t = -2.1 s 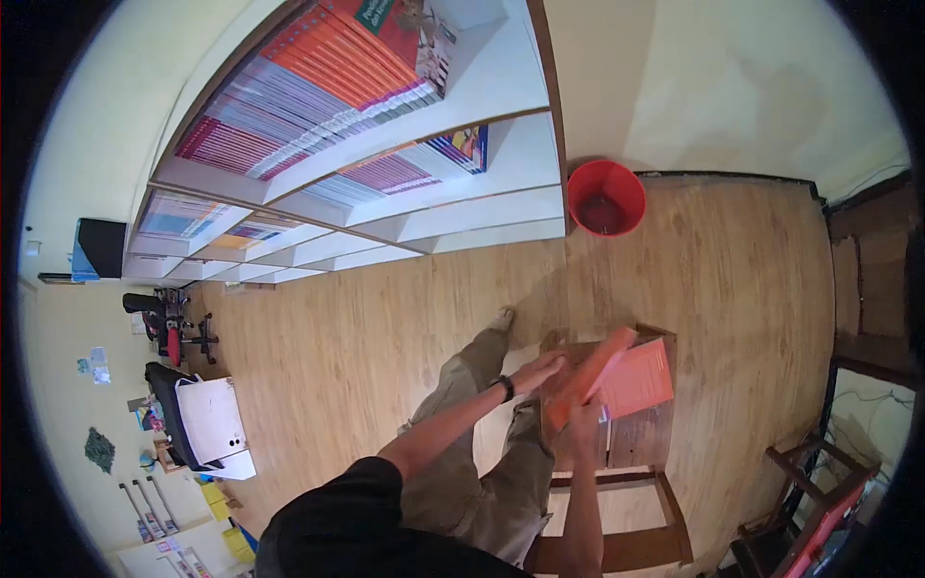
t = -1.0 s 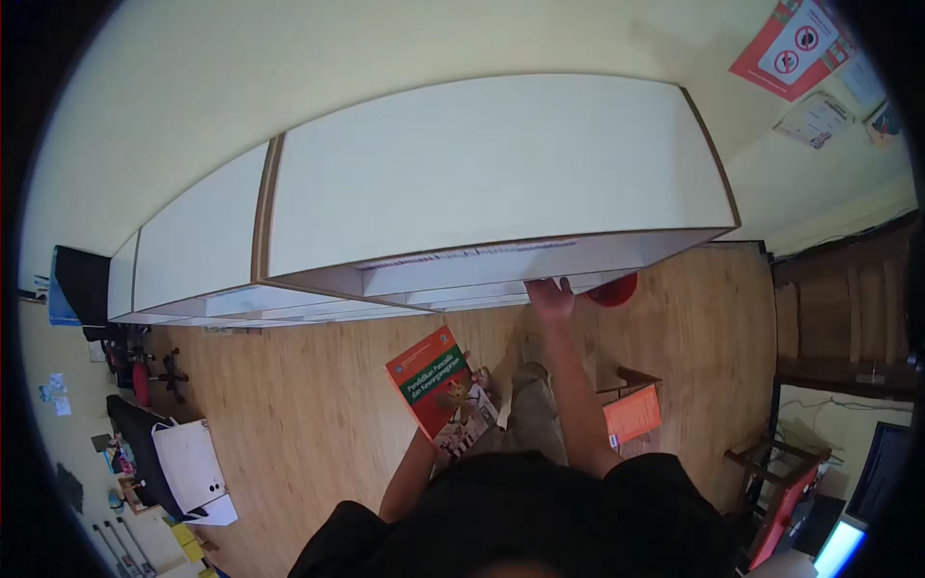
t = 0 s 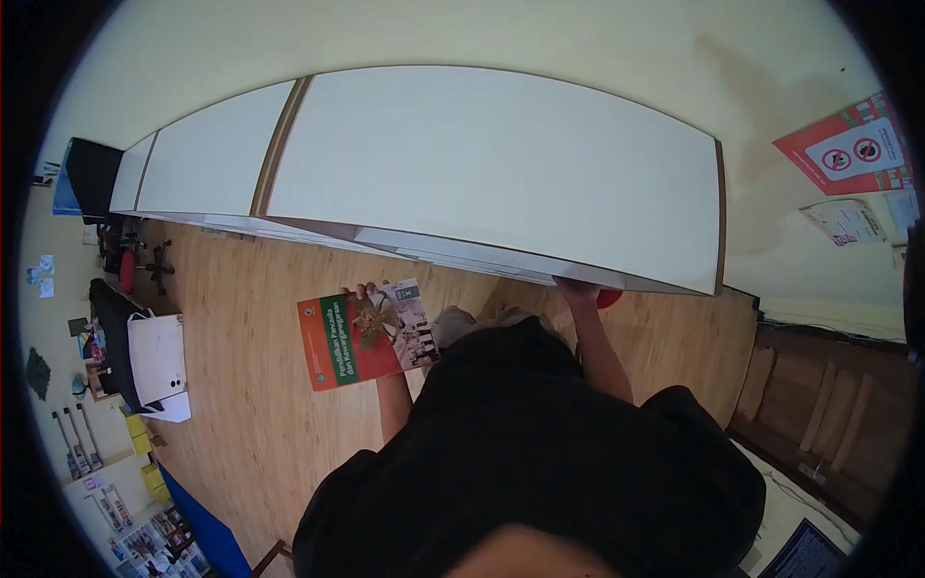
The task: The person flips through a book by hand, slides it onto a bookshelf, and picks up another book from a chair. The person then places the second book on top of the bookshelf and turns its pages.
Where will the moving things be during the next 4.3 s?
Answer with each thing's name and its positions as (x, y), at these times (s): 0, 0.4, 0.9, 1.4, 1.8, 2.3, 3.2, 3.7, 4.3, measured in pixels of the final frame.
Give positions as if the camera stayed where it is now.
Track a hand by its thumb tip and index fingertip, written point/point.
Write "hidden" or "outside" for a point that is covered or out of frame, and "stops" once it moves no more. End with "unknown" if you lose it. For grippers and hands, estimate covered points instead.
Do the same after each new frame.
orange textbook with golden eagle cover: (367, 334) (369, 334) (347, 217) (400, 197) (436, 173) (408, 152) (432, 161) (428, 173) (424, 182)
left hand: (362, 297)/(387, 256) (360, 292)/(380, 240) (332, 196)/(397, 145) (377, 287)/(437, 299) (288, 269)/(317, 251) (385, 249)/(379, 167) (390, 184)/(380, 133) (378, 125)/(392, 88) (371, 108)/(381, 89)
right hand: (601, 263)/(579, 248) (572, 274)/(559, 273) (439, 333)/(426, 289) (429, 298)/(401, 294) (443, 264)/(455, 284) (356, 256)/(365, 194) (519, 203)/(537, 133) (457, 148)/(476, 108) (455, 135)/(487, 105)

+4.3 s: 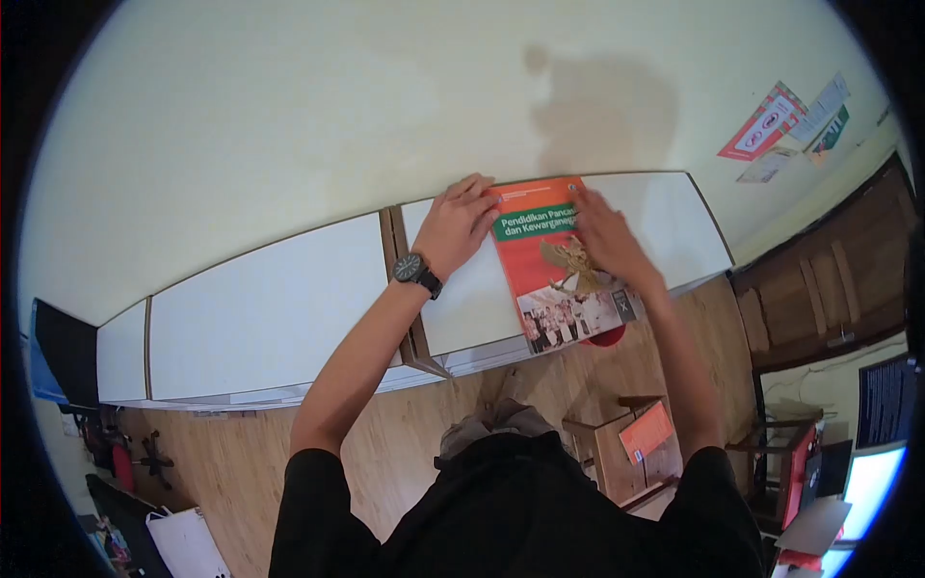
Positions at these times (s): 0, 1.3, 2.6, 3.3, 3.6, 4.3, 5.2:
left hand: (495, 216)/(494, 199) (500, 221)/(502, 198) (504, 234)/(512, 210) (502, 248)/(513, 223) (502, 243)/(514, 218) (503, 233)/(517, 201) (503, 236)/(514, 208)
right hand: (575, 224)/(576, 198) (677, 347)/(691, 326) (622, 334)/(633, 306) (517, 336)/(536, 298) (518, 341)/(530, 294) (520, 335)/(534, 291) (553, 301)/(558, 268)

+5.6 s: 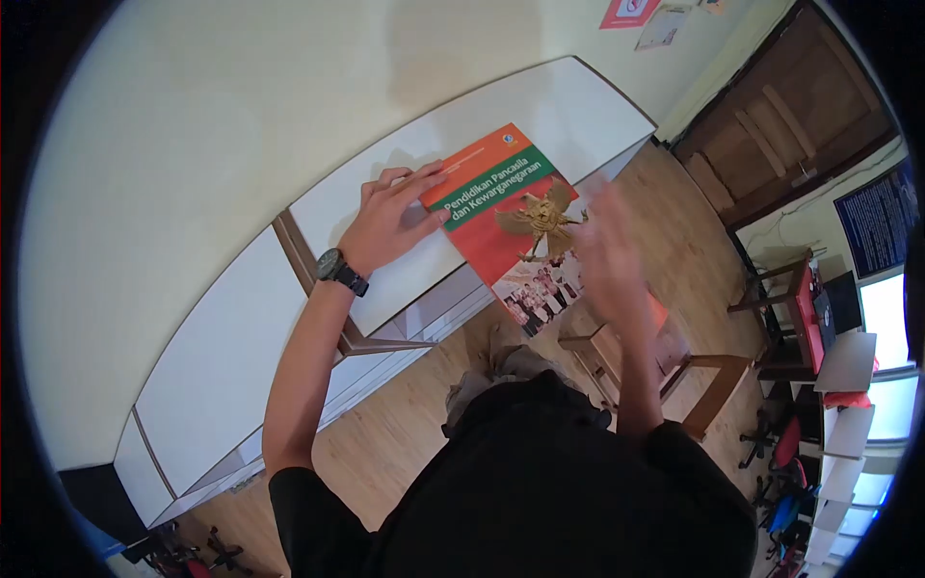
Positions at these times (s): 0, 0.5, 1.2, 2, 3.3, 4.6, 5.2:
left hand: (445, 220)/(446, 181) (443, 218)/(434, 157) (446, 227)/(412, 142) (449, 225)/(429, 148) (451, 226)/(445, 163) (405, 215)/(432, 187) (435, 211)/(429, 191)
right hand: (587, 236)/(593, 199) (565, 178)/(570, 147) (438, 230)/(424, 199) (631, 272)/(641, 237) (572, 285)/(559, 270) (585, 295)/(559, 276) (574, 327)/(559, 288)

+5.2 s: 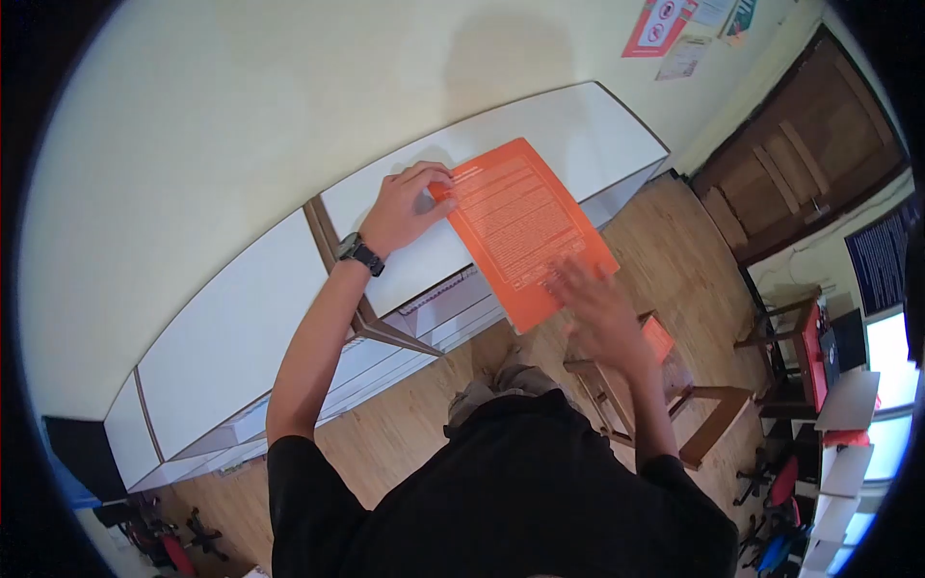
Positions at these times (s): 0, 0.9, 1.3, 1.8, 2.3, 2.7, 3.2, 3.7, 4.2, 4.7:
left hand: (452, 205)/(448, 187) (448, 204)/(446, 188) (447, 206)/(446, 191) (447, 204)/(450, 186) (450, 211)/(455, 186) (444, 208)/(447, 175) (445, 206)/(435, 173) (449, 204)/(437, 155) (449, 202)/(443, 154) (449, 202)/(445, 163)
right hand: (571, 321)/(559, 282) (618, 236)/(623, 207) (490, 340)/(465, 294) (443, 400)/(405, 366) (383, 274)/(357, 240) (406, 283)/(372, 237) (468, 216)/(457, 187) (487, 243)/(475, 207) (532, 287)/(519, 246) (552, 327)/(553, 277)

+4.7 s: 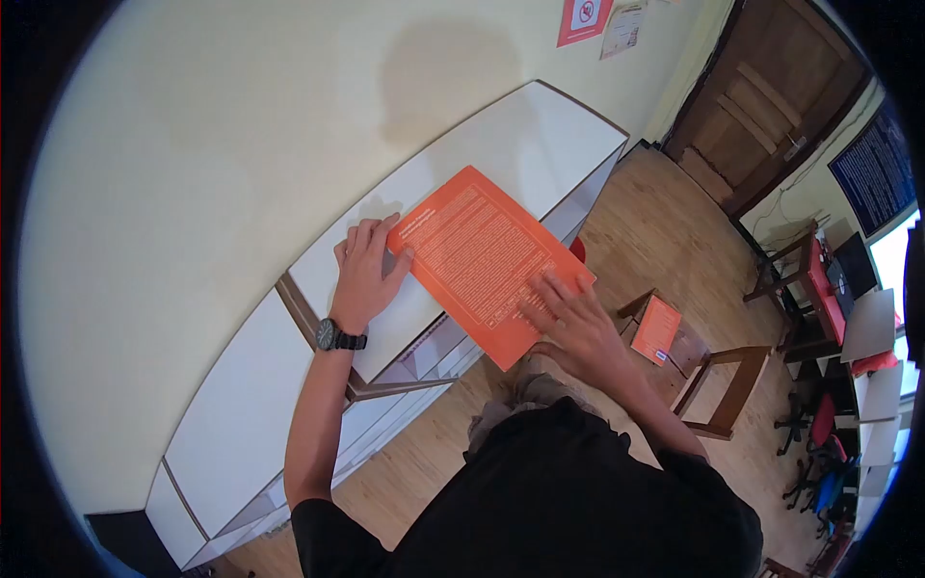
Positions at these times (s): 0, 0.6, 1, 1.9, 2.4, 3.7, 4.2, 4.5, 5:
orange textbook with golden eagle cover: (487, 263) (476, 225) (488, 204) (490, 196) (477, 203) (415, 240) (421, 222) (425, 219) (449, 200)
left hand: (407, 254)/(394, 216) (396, 244)/(387, 210) (442, 308)/(417, 288) (532, 289)/(491, 272) (498, 304)/(460, 323) (452, 346)/(419, 326) (446, 352)/(428, 321) (443, 361)/(431, 335) (467, 328)/(453, 312)
right hand: (536, 356)/(525, 309) (531, 311)/(515, 271) (618, 240)/(612, 218) (565, 265)/(519, 223) (557, 260)/(514, 225) (490, 333)/(456, 289) (579, 202)/(576, 199) (583, 200)/(574, 199) (574, 188)/(569, 194)

